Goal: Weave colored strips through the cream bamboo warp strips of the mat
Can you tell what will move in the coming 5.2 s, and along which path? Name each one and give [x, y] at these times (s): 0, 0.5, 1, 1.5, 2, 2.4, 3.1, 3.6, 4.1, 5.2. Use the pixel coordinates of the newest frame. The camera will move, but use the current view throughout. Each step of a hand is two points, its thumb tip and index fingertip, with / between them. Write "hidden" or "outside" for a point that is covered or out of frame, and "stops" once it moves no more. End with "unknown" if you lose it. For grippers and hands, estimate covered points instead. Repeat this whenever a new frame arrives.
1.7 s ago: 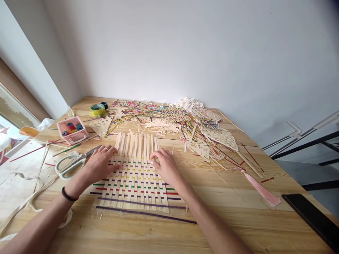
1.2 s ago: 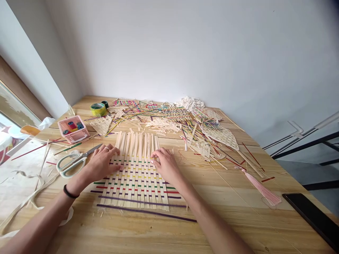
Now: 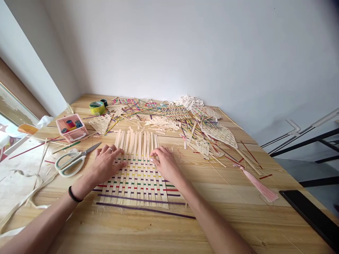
left hand: [125, 162]/[123, 155] [125, 161]/[124, 156] [125, 161]/[123, 157] [128, 160]/[129, 155] [132, 162]/[128, 157] [132, 162]/[128, 158] [133, 162]/[128, 159] [117, 151]/[119, 150] [111, 151]/[114, 153] [115, 154]/[112, 155]
right hand: [153, 159]/[151, 158] [153, 159]/[151, 158] [153, 159]/[151, 158] [153, 159]/[151, 158] [153, 159]/[151, 158] [153, 159]/[151, 158] [154, 158]/[152, 159] [160, 151]/[156, 153] [164, 162]/[162, 158] [166, 162]/[163, 159]

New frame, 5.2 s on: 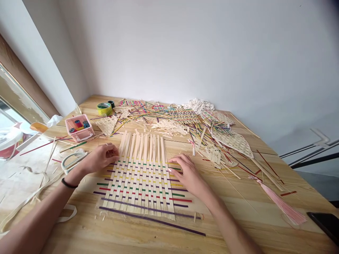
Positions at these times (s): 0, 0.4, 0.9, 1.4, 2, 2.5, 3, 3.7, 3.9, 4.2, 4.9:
left hand: [120, 157]/[117, 158] [122, 164]/[118, 157] [122, 163]/[118, 158] [129, 166]/[126, 158] [128, 165]/[123, 158] [128, 166]/[123, 157] [125, 165]/[123, 159] [122, 165]/[122, 160] [122, 165]/[122, 160] [123, 164]/[122, 159] [131, 166]/[128, 160]
right hand: [172, 168]/[169, 164] [170, 169]/[169, 165] [170, 169]/[169, 165] [170, 169]/[169, 164] [168, 171]/[164, 164] stops

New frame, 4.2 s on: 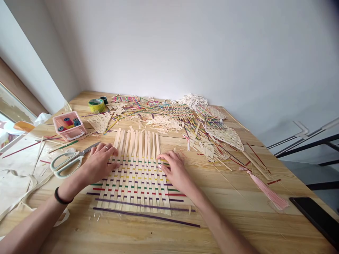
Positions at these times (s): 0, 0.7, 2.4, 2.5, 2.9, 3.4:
left hand: [118, 162]/[117, 157] [126, 164]/[123, 158] [125, 164]/[130, 157] stops

